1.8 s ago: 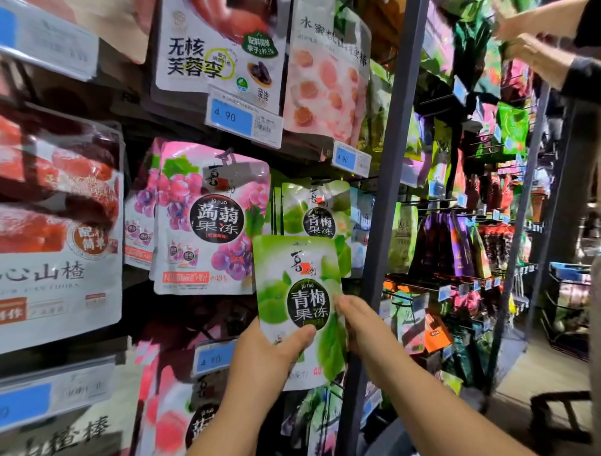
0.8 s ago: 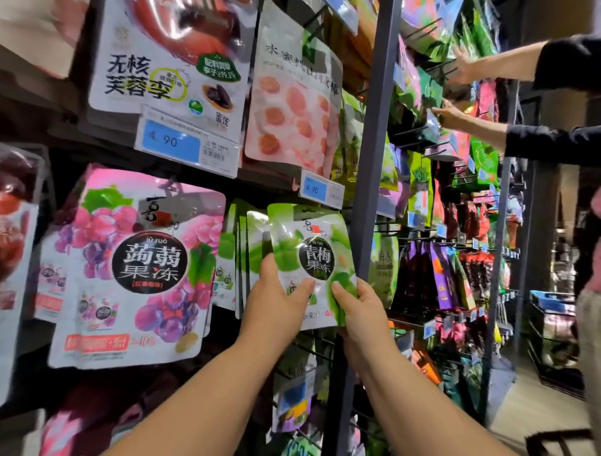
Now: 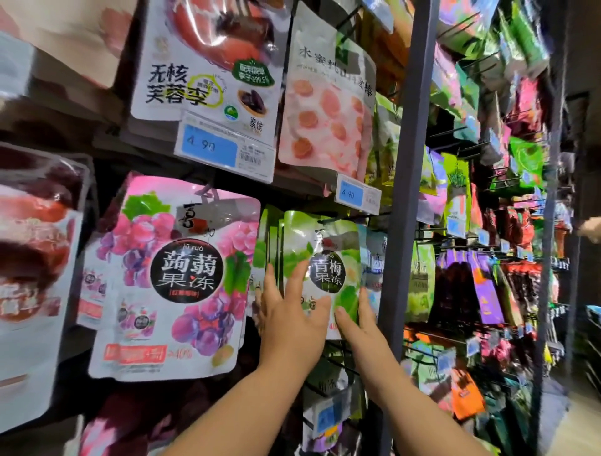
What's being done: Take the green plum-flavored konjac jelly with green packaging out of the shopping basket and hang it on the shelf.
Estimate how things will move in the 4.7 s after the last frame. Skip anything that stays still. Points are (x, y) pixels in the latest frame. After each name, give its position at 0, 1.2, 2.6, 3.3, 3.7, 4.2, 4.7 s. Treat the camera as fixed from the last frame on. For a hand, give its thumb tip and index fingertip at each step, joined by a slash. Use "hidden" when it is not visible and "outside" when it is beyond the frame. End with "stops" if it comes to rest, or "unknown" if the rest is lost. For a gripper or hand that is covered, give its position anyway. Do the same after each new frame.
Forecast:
green plum jelly pouch: (322, 275) (305, 268) hidden hidden hidden (324, 345) (324, 345)
left hand: (327, 294)/(310, 256) (306, 302)/(280, 267) outside outside outside outside outside
right hand: (335, 306)/(360, 280) (319, 302)/(338, 285) outside outside outside outside outside

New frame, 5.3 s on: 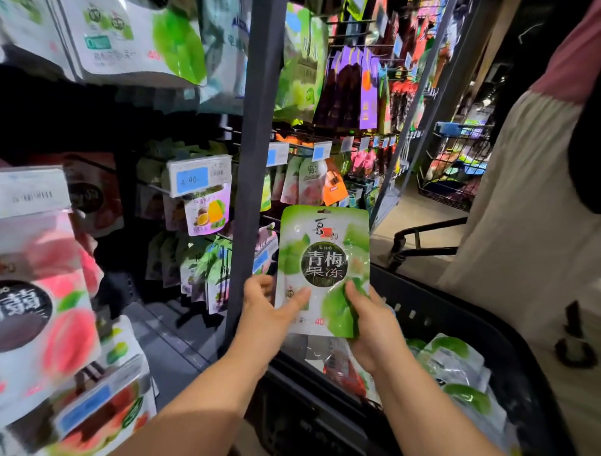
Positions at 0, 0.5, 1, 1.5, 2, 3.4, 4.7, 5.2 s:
green plum jelly pouch: (324, 271) (322, 300) (325, 301) (326, 302) (326, 302) (303, 271) (75, 102) (74, 120)
green plum jelly pouch: hidden (439, 384) (442, 379) (417, 372) (403, 356) (395, 265) outside outside
left hand: (308, 289)/(278, 277) (325, 337)/(322, 312) (326, 339)/(326, 315) (327, 342)/(327, 317) (328, 339)/(326, 312) (320, 294)/(314, 277) (136, 163)/(106, 150) (117, 160)/(69, 144)
right hand: (342, 282)/(331, 271) (407, 349)/(405, 343) (442, 413)/(475, 391) (450, 373)/(461, 380) (413, 365)/(417, 358) (404, 285)/(382, 276) (235, 118)/(264, 101) (206, 32)/(229, 18)

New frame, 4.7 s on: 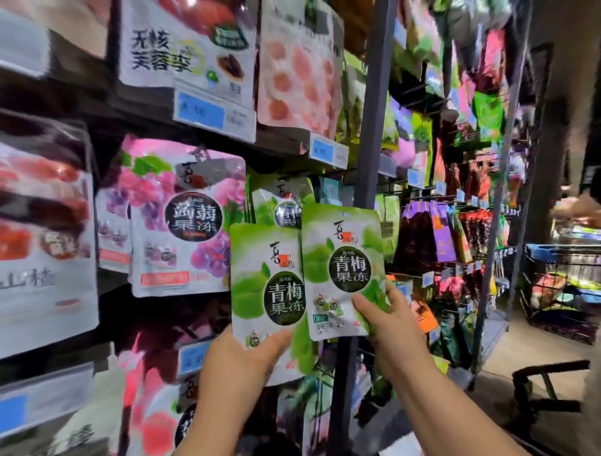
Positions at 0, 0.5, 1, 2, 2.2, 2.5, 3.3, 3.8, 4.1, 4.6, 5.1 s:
green plum jelly pouch: (272, 301) (268, 308) (272, 310) (266, 328) (273, 336) (291, 318) (317, 220) (312, 218) (300, 220) (290, 217) (277, 219)
green plum jelly pouch: (344, 271) (307, 214) (299, 208) (291, 212) (295, 216) (295, 205) (295, 205) hidden hidden hidden hidden
left hand: (296, 332)/(283, 325) (284, 327)/(266, 322) (286, 330)/(272, 325) (281, 354)/(266, 340) (287, 369)/(274, 365) (307, 348)/(297, 340) (316, 228)/(298, 230) (314, 224)/(289, 226) (299, 229)/(263, 208) (289, 228)/(274, 197) (278, 231)/(263, 202)
right hand: (346, 296)/(360, 277) (325, 241)/(336, 229) (319, 231)/(320, 224) (313, 231)/(329, 221) (310, 249)/(323, 238) (331, 267)/(313, 290) (338, 237)/(332, 232) (332, 228)/(328, 226) (319, 228)/(323, 219) (304, 234)/(317, 221) (294, 234)/(305, 223)

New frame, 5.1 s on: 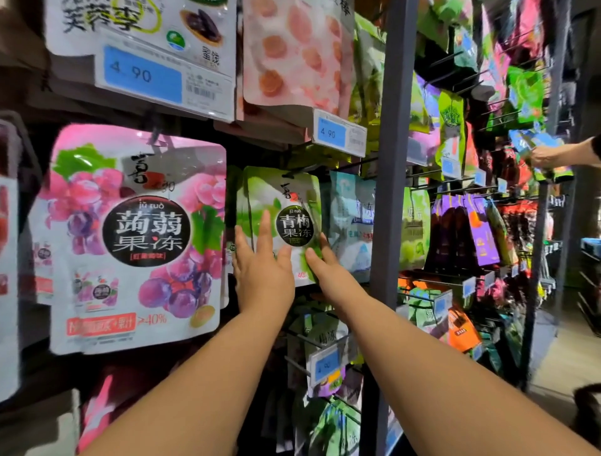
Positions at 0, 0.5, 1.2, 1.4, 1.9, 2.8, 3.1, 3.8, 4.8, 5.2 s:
green plum jelly pouch: (285, 227) (285, 220) (276, 201) stops
left hand: (285, 242)/(265, 207) (294, 261)/(270, 229) outside outside outside outside outside outside outside outside
right hand: (306, 246)/(320, 231) (320, 252)/(334, 236) outside outside outside outside outside outside outside outside

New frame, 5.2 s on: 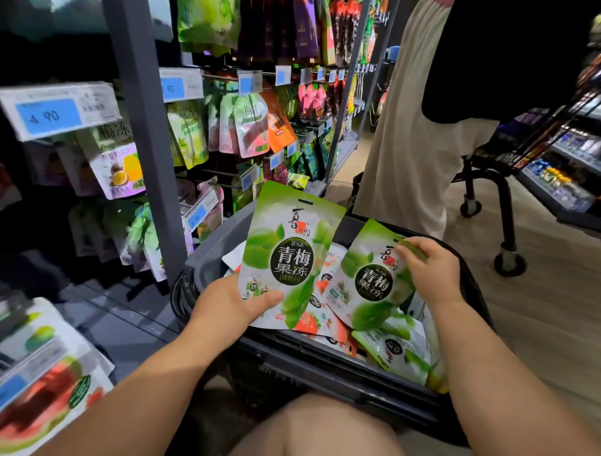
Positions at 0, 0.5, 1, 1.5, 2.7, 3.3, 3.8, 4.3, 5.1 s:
green plum jelly pouch: (288, 257) (290, 259) (277, 255) (220, 165) hidden hidden hidden outside outside
green plum jelly pouch: (372, 276) (372, 280) (376, 256) (303, 174) hidden hidden hidden hidden hidden
left hand: (278, 291)/(272, 278) (280, 291)/(272, 278) (273, 289)/(270, 275) (248, 209)/(237, 200) outside outside outside outside outside
right hand: (396, 247)/(398, 244) (369, 274)/(380, 270) (358, 276)/(370, 256) (308, 191)/(307, 184) outside outside outside outside outside

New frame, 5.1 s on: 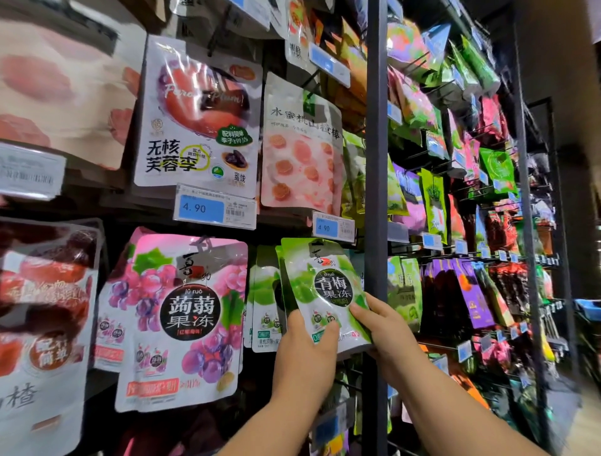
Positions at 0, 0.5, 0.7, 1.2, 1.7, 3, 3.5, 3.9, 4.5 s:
green plum jelly pouch: (327, 294) (330, 293) (332, 291) (325, 298) (314, 300) (299, 296) (297, 295) (297, 295) hidden
left hand: (333, 315)/(318, 314) (341, 313)/(325, 306) (346, 309)/(328, 301) (335, 316)/(298, 291) (330, 324)/(306, 290) (303, 339)/(284, 312) outside outside outside
right hand: (348, 307)/(338, 294) (351, 304)/(340, 296) (353, 301)/(350, 288) (345, 302)/(346, 283) (325, 322)/(335, 292) (317, 329)/(333, 298) outside outside outside

